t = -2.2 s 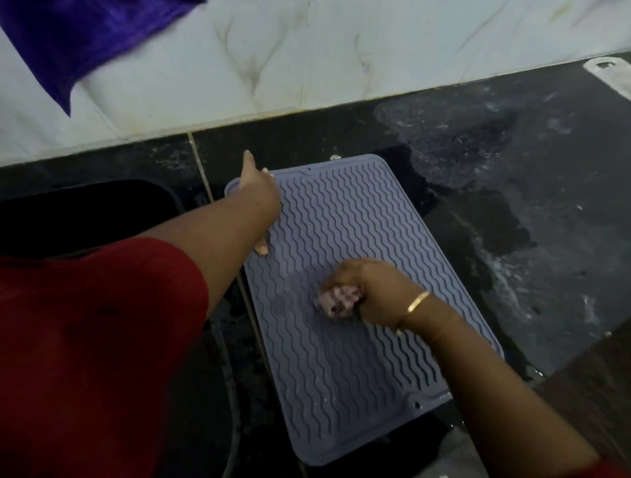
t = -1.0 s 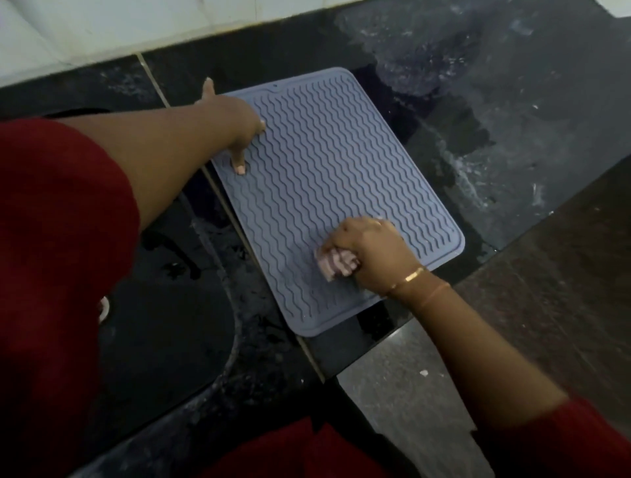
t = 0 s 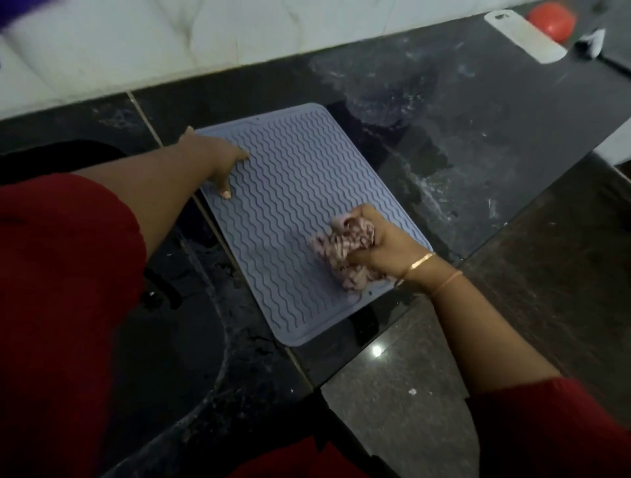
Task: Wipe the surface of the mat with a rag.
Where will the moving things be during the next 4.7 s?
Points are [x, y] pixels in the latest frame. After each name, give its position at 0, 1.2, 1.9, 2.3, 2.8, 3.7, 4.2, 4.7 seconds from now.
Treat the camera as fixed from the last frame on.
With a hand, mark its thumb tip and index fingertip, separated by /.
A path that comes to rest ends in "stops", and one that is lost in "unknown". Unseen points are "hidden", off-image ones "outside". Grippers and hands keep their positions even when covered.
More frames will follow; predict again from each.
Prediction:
pink checked rag: [345, 249] [292, 125] [287, 162] [253, 132] [276, 97] [266, 150] [295, 149] [331, 249]
left hand: [229, 198]/[245, 150] [224, 192]/[251, 123] [225, 194]/[247, 122] [225, 195]/[247, 140] [223, 192]/[249, 126] [232, 168]/[248, 120] [226, 168]/[249, 126] [215, 178]/[249, 128]
right hand: [343, 258]/[339, 228] [293, 103]/[293, 99] [300, 172]/[280, 158] [265, 148]/[254, 125] [282, 105]/[270, 85] [272, 150]/[269, 140] [290, 150]/[284, 131] [335, 244]/[334, 242]

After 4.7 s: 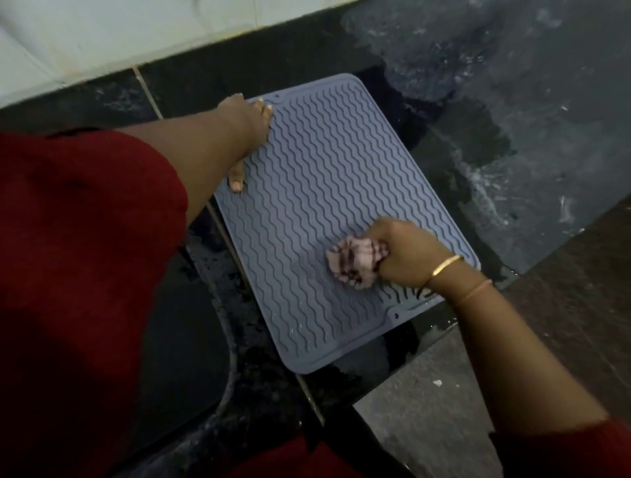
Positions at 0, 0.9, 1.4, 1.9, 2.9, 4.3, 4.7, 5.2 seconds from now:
grey ribbed silicone mat: [327, 212] [320, 210] [323, 213] [326, 216] [323, 225] stops
pink checked rag: [355, 261] [343, 189] [393, 270] [378, 293] [327, 146] [348, 189] [320, 153] [339, 125]
left hand: [226, 172]/[266, 109] [231, 189]/[266, 110] unknown
right hand: [359, 257]/[358, 252] [344, 195]/[338, 200] [400, 266]/[397, 273] [394, 299]/[375, 294] [339, 158]/[326, 135] [357, 201]/[340, 181] [335, 160]/[321, 144] [348, 130]/[335, 112]

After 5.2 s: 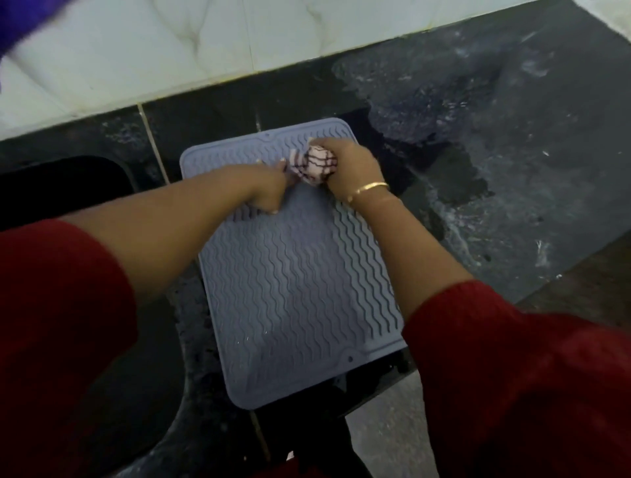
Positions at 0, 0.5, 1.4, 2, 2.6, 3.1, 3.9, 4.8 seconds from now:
pink checked rag: [314, 164] [342, 259] [309, 243] [335, 250] [372, 296] [320, 129] [310, 130] [332, 221]
left hand: [275, 213]/[297, 168] [286, 231]/[297, 165] [299, 237]/[291, 193] [296, 247]/[290, 197] [296, 248]/[290, 199] [310, 219]/[290, 158] [306, 219]/[289, 143] [310, 216]/[303, 171]
right hand: [321, 169]/[311, 151] [354, 266]/[340, 246] [315, 250]/[310, 224] [341, 263]/[333, 250] [364, 298]/[356, 298] [325, 137]/[320, 110] [317, 132]/[306, 124] [335, 234]/[328, 213]

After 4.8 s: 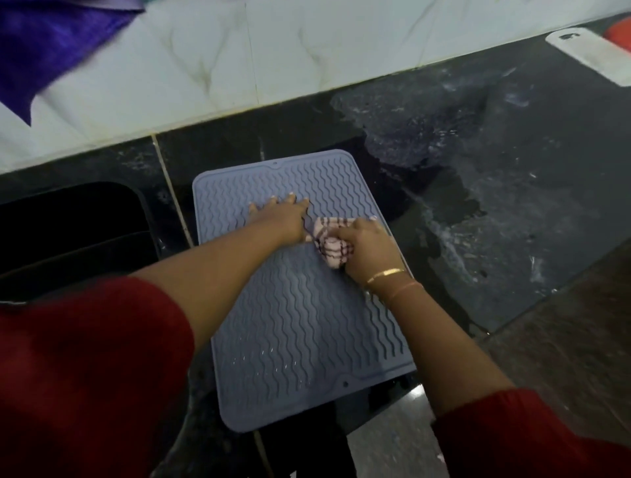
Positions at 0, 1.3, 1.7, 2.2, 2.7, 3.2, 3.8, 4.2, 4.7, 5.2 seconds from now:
pink checked rag: [333, 240] [358, 317] [379, 307] [384, 362] [398, 326] [361, 153] [339, 198] [329, 184] [342, 181] [363, 258]
left hand: [312, 236]/[305, 194] [336, 270]/[329, 232] [354, 270]/[336, 232] [365, 293]/[349, 244] [365, 280]/[347, 235] [335, 227]/[317, 160] [331, 222]/[316, 153] [331, 220]/[319, 155] [335, 220]/[326, 190] [341, 242]/[334, 195]
right hand: [337, 253]/[329, 233] [357, 323]/[353, 306] [382, 302]/[381, 311] [384, 348]/[383, 354] [406, 339]/[387, 325] [366, 168]/[359, 151] [344, 210]/[336, 196] [336, 187]/[326, 173] [349, 180]/[339, 168] [372, 250]/[367, 250]

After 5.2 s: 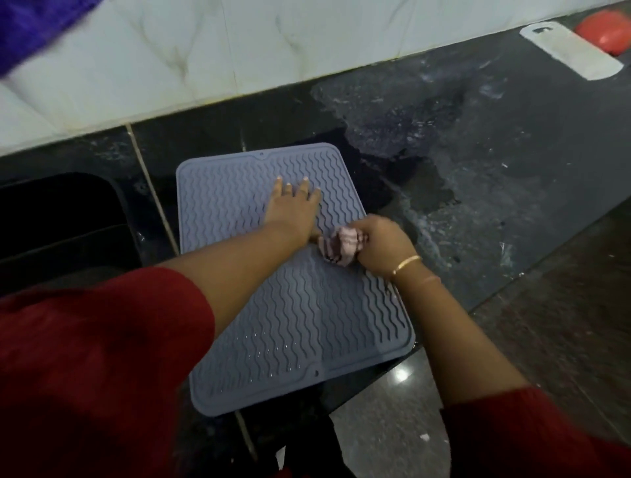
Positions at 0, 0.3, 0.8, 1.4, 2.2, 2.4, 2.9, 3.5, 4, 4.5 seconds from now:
pink checked rag: [342, 245] [329, 229] [340, 226] [363, 270] [346, 264] [346, 311] [348, 235] [346, 259] [352, 334] [316, 277]
left hand: [321, 231]/[314, 184] [322, 270]/[313, 196] [326, 278]/[320, 217] [324, 300]/[335, 230] [326, 322]/[342, 249] [327, 318]/[330, 243] [325, 321]/[333, 242] [323, 318]/[315, 235] [306, 311]/[299, 238] [306, 310]/[292, 247]
right hand: [350, 238]/[346, 238] [334, 227]/[330, 210] [345, 230]/[339, 216] [369, 264]/[363, 262] [352, 268]/[346, 257] [351, 311]/[349, 289] [358, 245]/[351, 230] [351, 253]/[349, 251] [356, 333]/[354, 342] [319, 293]/[315, 271]

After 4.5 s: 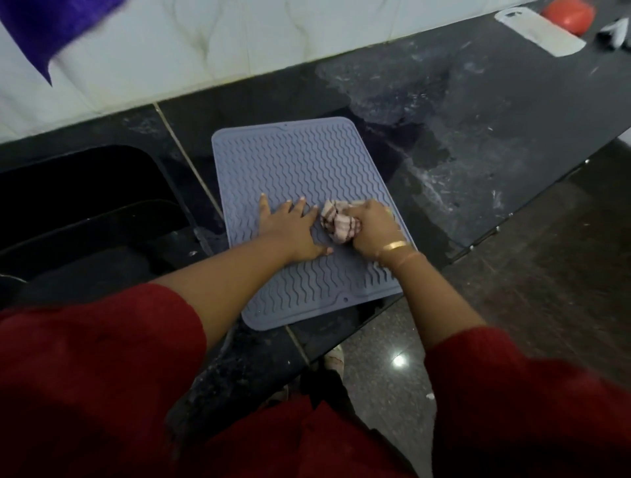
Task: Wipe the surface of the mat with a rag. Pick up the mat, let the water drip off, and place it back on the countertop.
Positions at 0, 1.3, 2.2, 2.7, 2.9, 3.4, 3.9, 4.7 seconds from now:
grey ribbed silicone mat: [311, 217] [317, 211] [318, 212] [319, 214] [318, 214] [317, 215] [317, 215] [329, 212]
pink checked rag: [340, 221] [375, 171] [424, 156] [398, 146] [404, 151] [413, 152] stops
left hand: [335, 247]/[317, 199] [331, 252]/[329, 193] [326, 251]/[327, 194] [327, 248]/[322, 191] [326, 248]/[325, 190] [275, 212]/[243, 200] [266, 229]/[235, 232] [289, 267]/[283, 258]
right hand: [344, 234]/[338, 219] [385, 179]/[376, 175] [420, 167]/[411, 149] [411, 146]/[400, 136] [410, 179]/[396, 145] [363, 179]/[364, 173] [374, 208]/[383, 184] [401, 245]/[387, 224]

